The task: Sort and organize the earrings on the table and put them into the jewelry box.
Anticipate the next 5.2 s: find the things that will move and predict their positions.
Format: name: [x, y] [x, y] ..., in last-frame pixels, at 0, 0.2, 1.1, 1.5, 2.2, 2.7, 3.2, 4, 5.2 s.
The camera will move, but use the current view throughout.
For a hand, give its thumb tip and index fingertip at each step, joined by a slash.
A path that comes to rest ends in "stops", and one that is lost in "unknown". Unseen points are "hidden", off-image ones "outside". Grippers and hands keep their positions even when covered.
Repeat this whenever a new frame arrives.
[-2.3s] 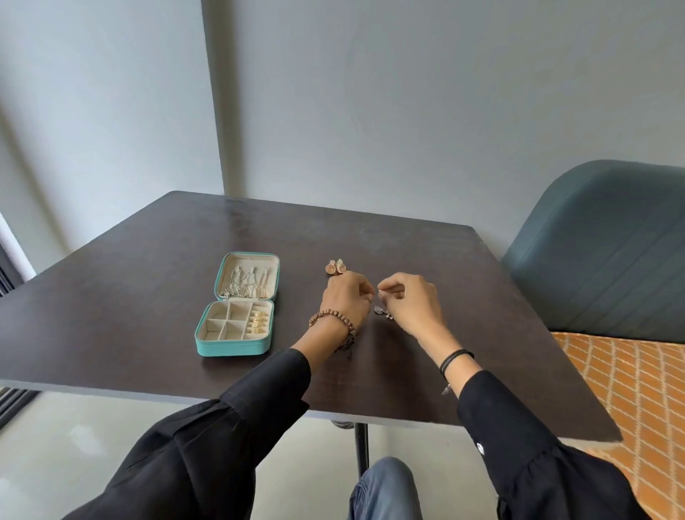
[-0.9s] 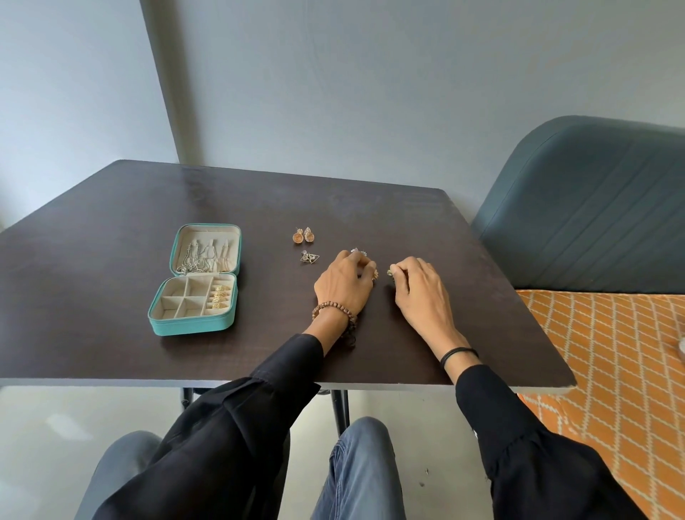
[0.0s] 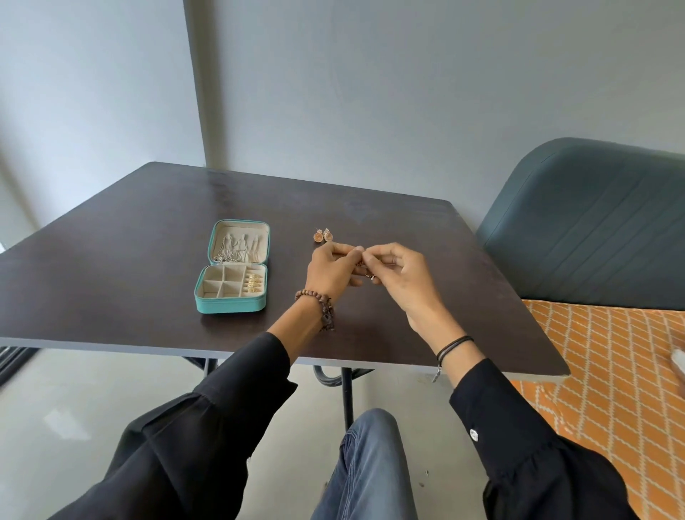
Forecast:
gold and green bell earring: [364, 269] [357, 268] [352, 271] [345, 264] [339, 271] [336, 276] [335, 277] [335, 278] [326, 276]
gold and green bell earring: [374, 278] [374, 282] [363, 281] [355, 281] [360, 283] [347, 278] [362, 281] [354, 278] [334, 277]
left hand: [359, 247]/[357, 256] [356, 252]/[355, 260] [344, 262]/[355, 264] [341, 264]/[350, 255] [337, 266]/[343, 259] [339, 270]/[340, 263] [341, 269]/[340, 262] [335, 267]/[341, 264] [325, 266]/[326, 266]
right hand: [367, 254]/[366, 254] [365, 256]/[362, 258] [361, 257]/[357, 261] [351, 267]/[349, 268] [362, 274]/[355, 272] [355, 285]/[345, 276] [362, 273]/[357, 269] [357, 266]/[352, 272] [340, 272]/[337, 267]

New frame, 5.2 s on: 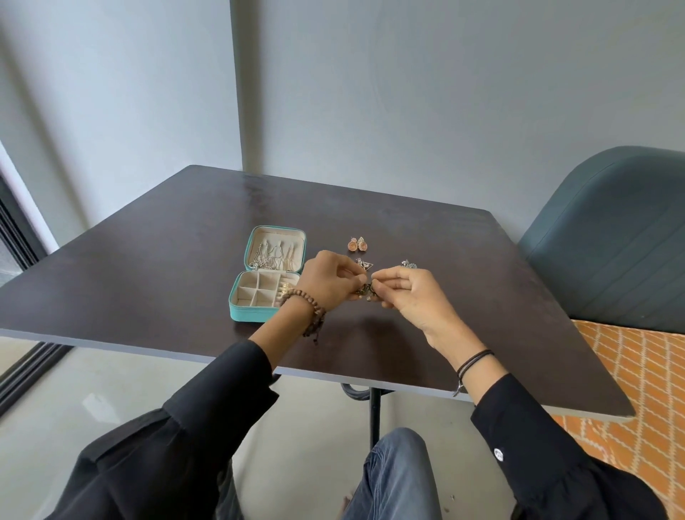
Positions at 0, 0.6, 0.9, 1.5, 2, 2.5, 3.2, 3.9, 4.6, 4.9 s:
long silver dangling earring: hidden hidden hidden [412, 287] [412, 287] [419, 293] [413, 285] [413, 288] [420, 297] [422, 297]
long silver dangling earring: [409, 264] [409, 264] [409, 264] [409, 264] [409, 264] [409, 264] [409, 264] [408, 263] [424, 297] [429, 299]
left hand: [362, 279]/[362, 279] [366, 278]/[362, 277] [363, 277]/[356, 277] [404, 299]/[401, 292] [394, 287]/[397, 276] [418, 287]/[421, 272] [414, 275]/[417, 264] [406, 274]/[413, 266] [423, 281]/[422, 279] [422, 283]/[422, 280]
right hand: [377, 286]/[374, 281] [364, 280]/[363, 278] [369, 281]/[370, 276] [433, 294]/[431, 289] [412, 284]/[411, 276] [421, 279]/[418, 280] [424, 268]/[420, 274] [414, 269]/[414, 268] [429, 275]/[433, 282] [424, 281]/[423, 276]

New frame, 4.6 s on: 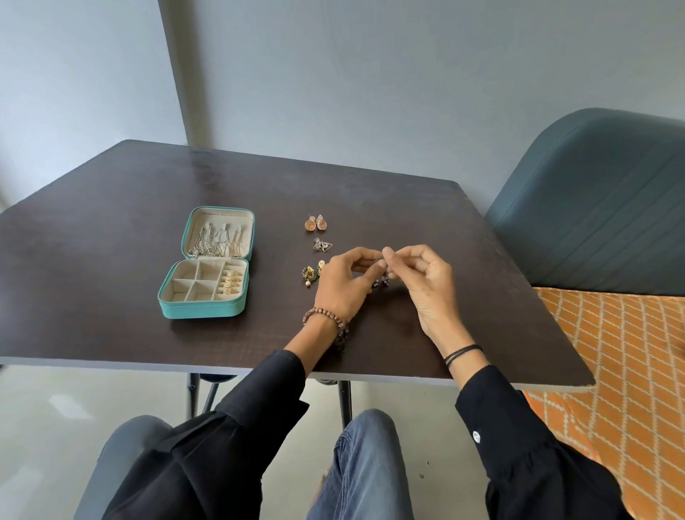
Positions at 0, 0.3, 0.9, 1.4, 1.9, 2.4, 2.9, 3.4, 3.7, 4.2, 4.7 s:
long silver dangling earring: [378, 279] [380, 278] [374, 271] [348, 272] [326, 256] [334, 254] [290, 254] [198, 250] [163, 235] [156, 257] [168, 266]
long silver dangling earring: [385, 278] [390, 279] [392, 267] [375, 266] [359, 260] [361, 257] [317, 255] [233, 232] [187, 225] [179, 262] [187, 267]
left hand: [383, 260]/[383, 258] [383, 262]/[383, 259] [366, 236]/[381, 246] [355, 245]/[365, 238] [335, 225]/[344, 221] [327, 212]/[341, 224] [298, 237]/[297, 231] [209, 221]/[216, 216] [163, 210]/[166, 201] [151, 227]/[156, 220] [171, 244]/[174, 238]
right hand: [389, 253]/[395, 260] [384, 260]/[384, 254] [408, 228]/[385, 244] [386, 237]/[369, 238] [369, 242]/[357, 232] [370, 232]/[355, 228] [317, 226]/[313, 228] [237, 197]/[230, 212] [192, 220]/[192, 210] [178, 253]/[183, 245] [190, 265]/[189, 258]

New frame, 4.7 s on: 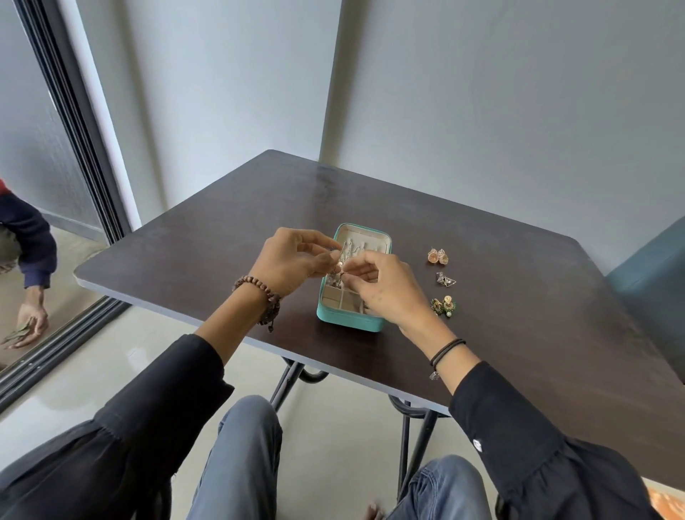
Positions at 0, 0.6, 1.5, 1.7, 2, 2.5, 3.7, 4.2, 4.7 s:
gold and green bell earring: [437, 307] [437, 307] [437, 307] [437, 307] [439, 307] [443, 306] [457, 306] [456, 303] [471, 310]
gold and green bell earring: [448, 305] [448, 305] [448, 305] [448, 305] [447, 302] [459, 302] [472, 305] [473, 304] [485, 312]
left hand: [338, 256]/[337, 251] [339, 267]/[339, 264] [425, 278]/[431, 276] [444, 295]/[449, 297] [439, 302]/[435, 296] [446, 306]/[438, 291] [459, 313]/[456, 298] [459, 306]/[459, 298] [480, 300]/[477, 294]
right hand: [343, 277]/[342, 270] [347, 277]/[345, 268] [444, 288]/[442, 282] [466, 301]/[464, 296] [451, 302]/[453, 295] [460, 302]/[458, 300] [473, 299]/[472, 292] [474, 302]/[477, 296] [490, 312]/[489, 301]

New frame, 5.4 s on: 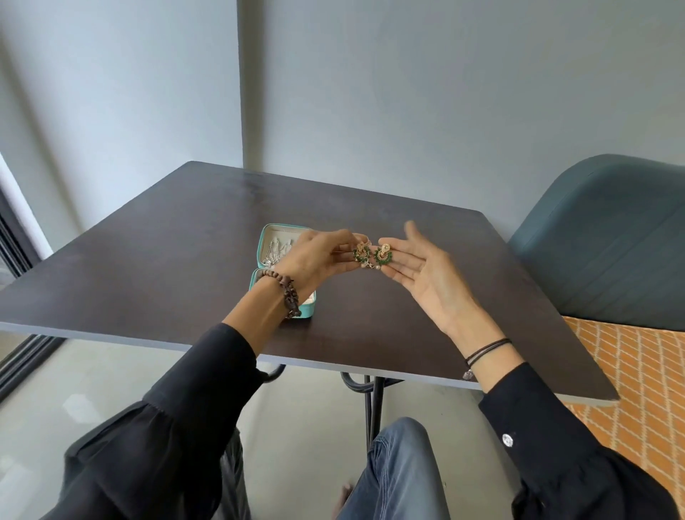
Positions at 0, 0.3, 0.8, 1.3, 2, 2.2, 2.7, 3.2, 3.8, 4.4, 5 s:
gold and green bell earring: [365, 255] [308, 244] [274, 262] [279, 282] stops
gold and green bell earring: [384, 254] [330, 260] [281, 271] [288, 282] stops
small crystal drop earring: [374, 263] [374, 263] [374, 263] [374, 263] [374, 263] [374, 263] [374, 263] [380, 263] [389, 267] [398, 272] [406, 284]
left hand: [355, 241]/[367, 244] [309, 241]/[312, 234] [272, 259]/[273, 251] [280, 269]/[280, 262] [296, 262]/[298, 258] [322, 260]/[326, 257] [350, 260]/[350, 253] [366, 254]/[363, 254] [377, 258]/[382, 254] [386, 263]/[385, 264] [395, 281]/[394, 281]
right hand: [408, 229]/[381, 244] [333, 261]/[331, 251] [280, 279]/[285, 269] [294, 280]/[293, 272] [311, 273]/[312, 265] [337, 273]/[337, 267] [373, 272]/[384, 259] [372, 263]/[370, 259] [386, 258]/[385, 258] [388, 269]/[388, 268] [400, 289]/[398, 285]

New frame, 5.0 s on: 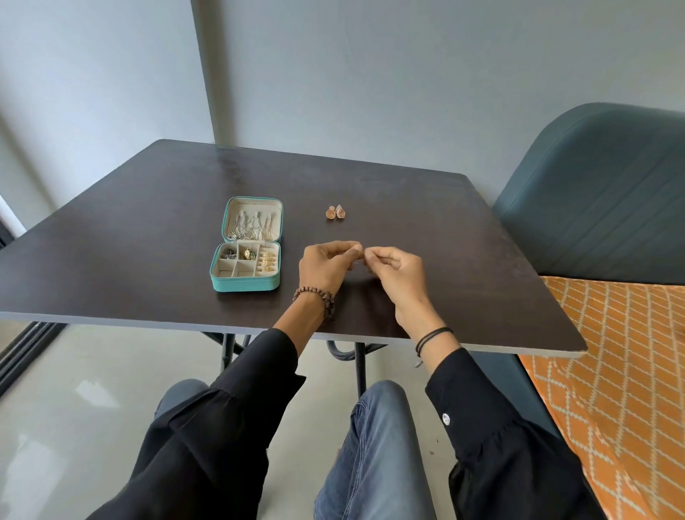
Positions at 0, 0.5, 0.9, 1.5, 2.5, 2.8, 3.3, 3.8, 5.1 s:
small crystal drop earring: hidden [356, 257] [353, 262] [291, 241] [232, 272] [230, 275] hidden hidden [219, 279]
small crystal drop earring: [372, 249] [377, 260] [374, 266] [300, 252] [245, 261] [244, 261] hidden hidden [224, 280]
orange teardrop earring: [331, 213] [331, 213] [331, 213] [331, 213] [331, 213] [331, 213] [331, 213] [331, 213] [346, 235]
orange teardrop earring: [340, 212] [340, 212] [340, 212] [340, 212] [340, 212] [340, 212] [340, 212] [340, 212] [358, 235]
left hand: [360, 247]/[361, 247] [334, 228]/[360, 246] [338, 240]/[355, 253] [290, 241]/[288, 233] [226, 261]/[225, 260] [226, 254]/[225, 256] [284, 232]/[276, 221] [329, 219]/[328, 211] [351, 226]/[345, 238]
right hand: [367, 255]/[366, 252] [403, 233]/[372, 250] [406, 238]/[370, 257] [302, 250]/[301, 241] [239, 259]/[241, 253] [241, 258]/[243, 251] [287, 234]/[291, 230] [360, 224]/[363, 221] [355, 228]/[358, 237]

